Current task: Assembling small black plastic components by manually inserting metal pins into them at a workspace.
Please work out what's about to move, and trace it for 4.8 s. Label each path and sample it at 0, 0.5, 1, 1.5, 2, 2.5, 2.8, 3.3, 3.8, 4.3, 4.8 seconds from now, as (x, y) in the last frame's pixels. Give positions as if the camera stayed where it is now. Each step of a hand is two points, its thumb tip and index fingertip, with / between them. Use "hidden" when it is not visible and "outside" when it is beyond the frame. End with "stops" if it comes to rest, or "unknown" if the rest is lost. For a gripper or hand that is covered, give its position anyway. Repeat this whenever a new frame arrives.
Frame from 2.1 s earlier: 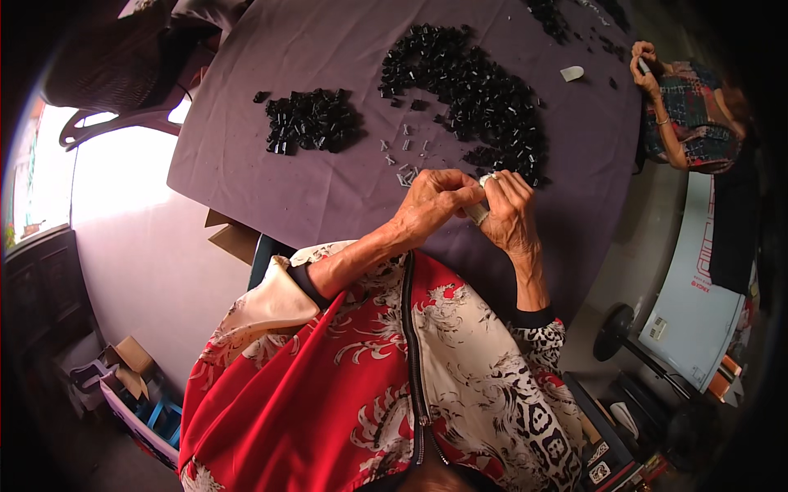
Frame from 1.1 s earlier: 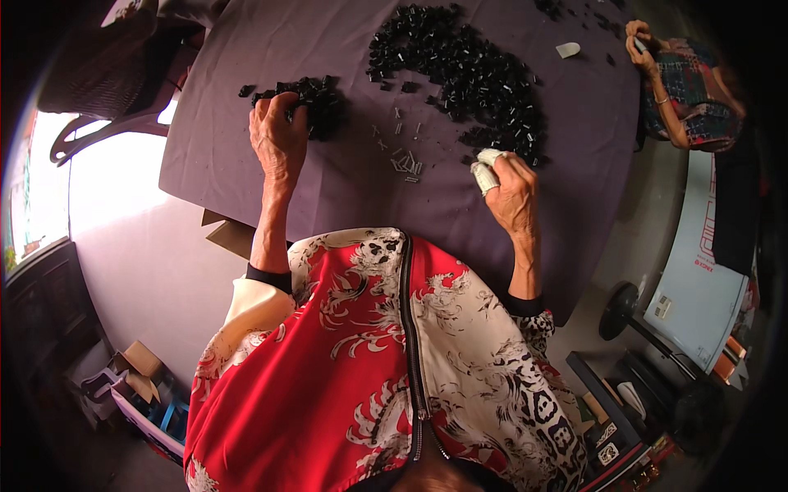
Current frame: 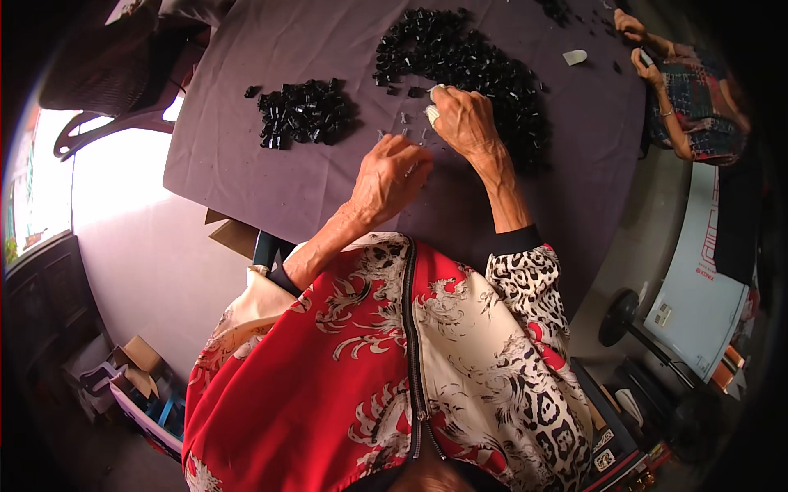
small black plastic piece: hidden hidden (409, 138) (414, 138) (422, 141) (426, 150) (436, 149) (440, 147) (443, 159) (425, 143) (455, 122)
small metal pin: hidden hidden hidden (429, 136) (427, 142) (435, 149) (442, 149) (444, 147) (451, 158) (432, 139) (460, 118)
left hand: (426, 169)/(427, 160) (419, 157)/(424, 159) (409, 146)/(411, 142) (418, 146)/(410, 135) (420, 152)/(417, 140) (423, 158)/(425, 145) (430, 160)/(433, 147) (436, 158)/(438, 148) (439, 168)/(440, 163) (425, 149)/(424, 147) (450, 128)/(451, 124)
right hand: (443, 107)/(442, 103) (439, 165)/(436, 157) (433, 136)/(429, 130) (436, 138)/(432, 125) (434, 145)/(428, 121) (440, 152)/(438, 136) (449, 155)/(448, 141) (456, 148)/(453, 133) (477, 151)/(473, 139) (457, 118)/(460, 111) (485, 121)/(479, 106)

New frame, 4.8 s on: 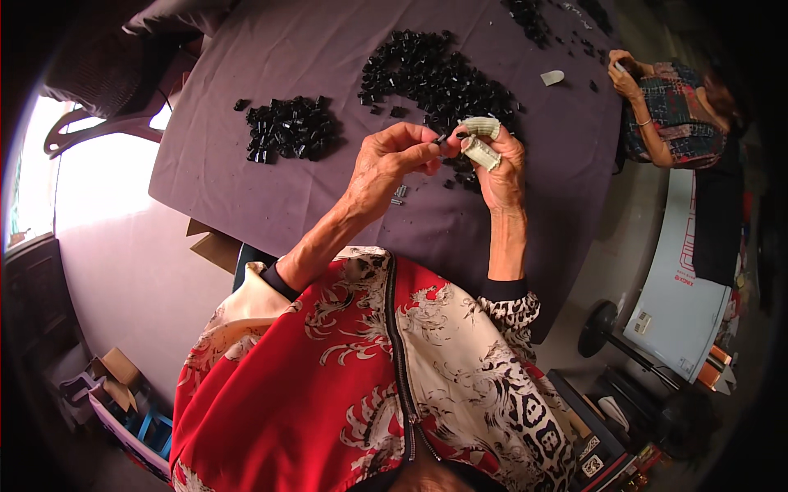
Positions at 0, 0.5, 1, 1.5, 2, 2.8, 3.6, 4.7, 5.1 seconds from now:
small black plastic piece: (463, 135) (456, 145) (454, 145) (452, 147) (451, 150) hidden hidden hidden hidden
left hand: (434, 146)/(434, 143) (442, 150)/(443, 146) (444, 152)/(444, 146) (443, 153)/(444, 145) (447, 155)/(447, 152) (439, 157)/(443, 166) (444, 181)/(444, 188) (444, 208)/(444, 214) (447, 209)/(445, 214)
right hand: (467, 140)/(461, 126) (479, 148)/(468, 127) (470, 147)/(460, 128) (472, 147)/(463, 132) (470, 154)/(460, 140) (449, 172)/(453, 165) (430, 193)/(452, 183) (429, 216)/(452, 208) (427, 218)/(452, 210)

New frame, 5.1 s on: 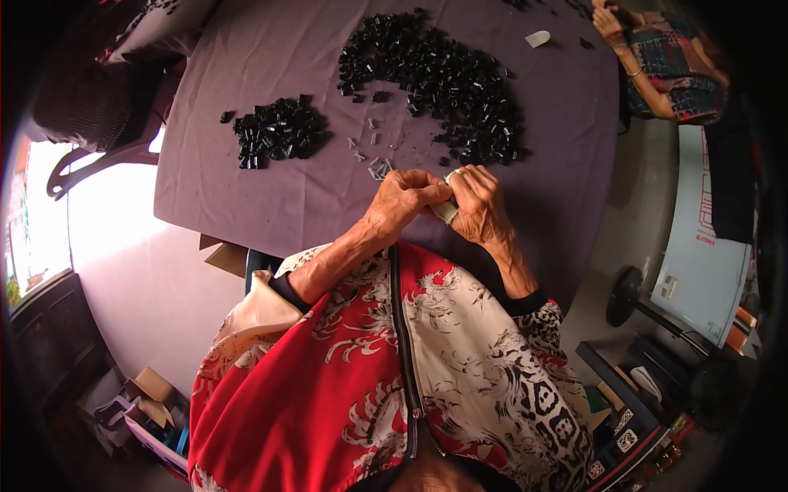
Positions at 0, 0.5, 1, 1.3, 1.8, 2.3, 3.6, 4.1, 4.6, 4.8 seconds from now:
small pile of black plastic parts: (280, 130) (280, 130) (280, 130) (280, 130) (280, 130) (250, 141) stops
left hand: (446, 189)/(446, 194) (439, 184)/(438, 187) (308, 123)/(298, 117) (289, 125)/(279, 118) (381, 151)/(373, 124) (326, 123)/(320, 105) (406, 152)/(395, 123) (401, 167)/(402, 151) (409, 174)/(409, 165) (407, 164)/(404, 153)
right hand: (428, 200)/(452, 190) (428, 195)/(449, 181) (434, 189)/(427, 180) (432, 184)/(428, 177) (418, 178)/(429, 174) (417, 174)/(432, 175) (427, 176)/(433, 176) (429, 166)/(430, 155) (421, 111)/(418, 108) (431, 120)/(420, 112)

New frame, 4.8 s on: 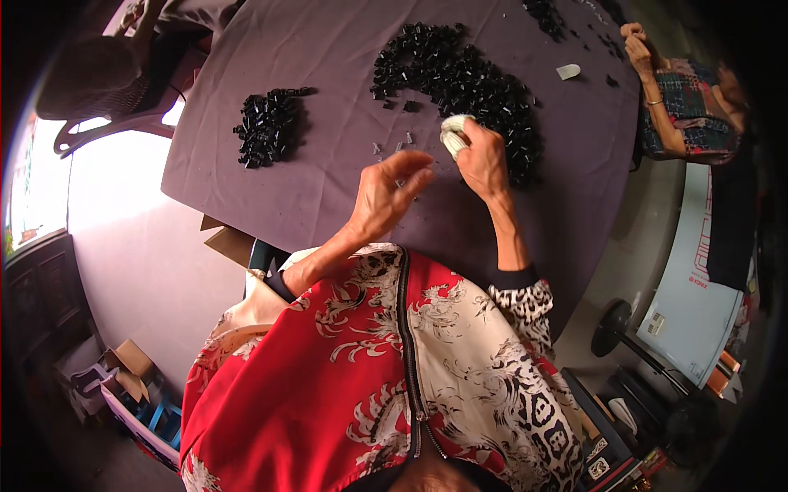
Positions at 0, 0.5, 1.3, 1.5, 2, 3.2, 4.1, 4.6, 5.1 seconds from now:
small black plastic piece: hidden (401, 137) hidden hidden hidden hidden (407, 137) (417, 139) (423, 149)
left hand: (431, 176)/(429, 165) (388, 131)/(393, 134) (381, 132)/(386, 132) (383, 133)/(389, 131) (384, 132)/(389, 131) (419, 138)/(420, 136) (407, 143)/(406, 132) (414, 145)/(415, 134) (419, 155)/(423, 146)
right hand: (457, 137)/(448, 127) (437, 149)/(424, 136) (435, 138)/(429, 133) (421, 139)/(424, 135) (416, 137)/(423, 135) (437, 134)/(431, 133) (445, 144)/(443, 136) (442, 146)/(441, 135) (438, 149)/(441, 142)

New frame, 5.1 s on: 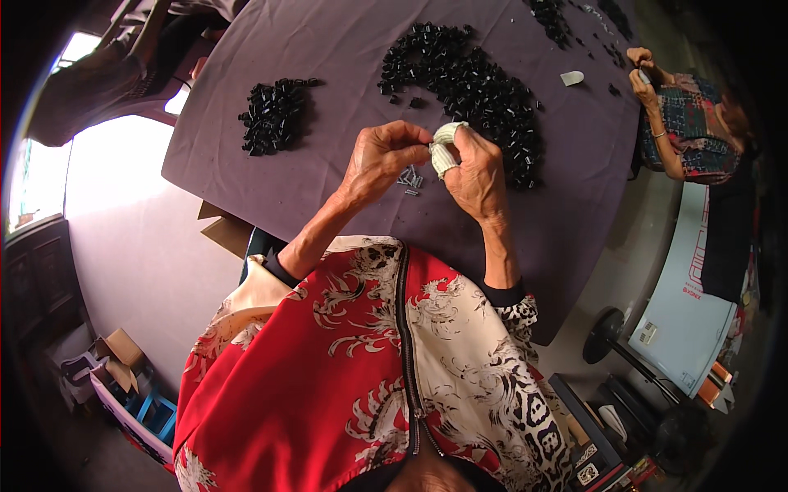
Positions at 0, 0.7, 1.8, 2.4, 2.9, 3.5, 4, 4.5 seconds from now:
small black plastic piece: (427, 145) (426, 147) (425, 139) (437, 118) (449, 124) (468, 116) (478, 111) (480, 112)
small metal pin: (432, 139) (433, 145) (432, 137) (441, 114) (456, 121) hidden hidden hidden
small black plastic piece: hidden hidden (455, 122) (448, 121) (459, 128) (483, 113) stops
left hand: (424, 150)/(427, 141) (425, 153)/(427, 147) (424, 147)/(425, 142) (436, 125)/(437, 118) (448, 130)/(450, 123) (462, 121)/(463, 116) (473, 119)/(474, 109) (477, 121)/(477, 111)
right hand: (443, 146)/(447, 138) (473, 142)/(474, 133) (463, 131)/(457, 121) (464, 134)/(459, 115) (470, 138)/(465, 119) (497, 122)/(488, 97) (505, 116)/(495, 95) (504, 114)/(495, 96)

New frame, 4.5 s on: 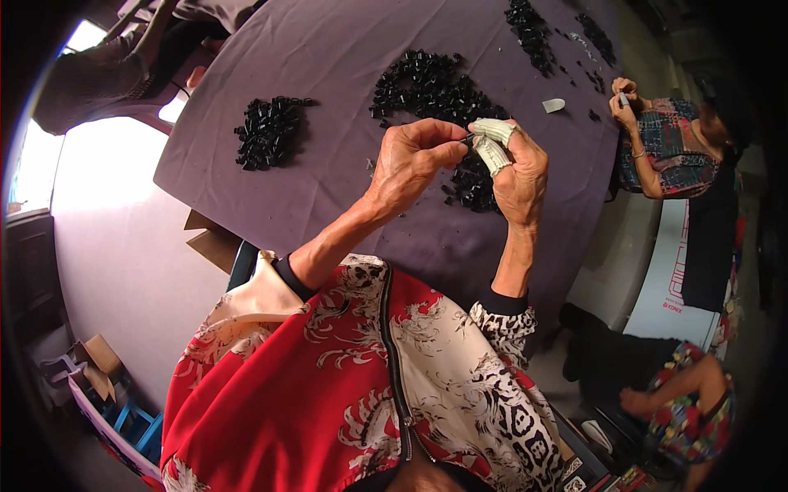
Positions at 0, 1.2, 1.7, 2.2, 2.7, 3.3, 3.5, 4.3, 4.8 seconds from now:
small black plastic piece: (465, 140) (448, 153) hidden hidden hidden hidden hidden (416, 191) hidden
small black plastic piece: (470, 140) (452, 154) hidden hidden hidden hidden hidden hidden hidden
left hand: (462, 148)/(462, 139) (443, 145)/(447, 151) (446, 161)/(446, 167) (449, 185)/(446, 191) (450, 204)/(447, 211) (444, 217)/(443, 223) (446, 218)/(445, 225) (408, 197)/(407, 192) (292, 137)/(288, 126)
right hand: (488, 143)/(480, 125) (454, 163)/(457, 143) (455, 170)/(455, 159) (442, 192)/(455, 189) (441, 207)/(459, 207) (437, 221)/(453, 219) (439, 221)/(455, 220) (439, 221)/(452, 206) (436, 160)/(429, 148)

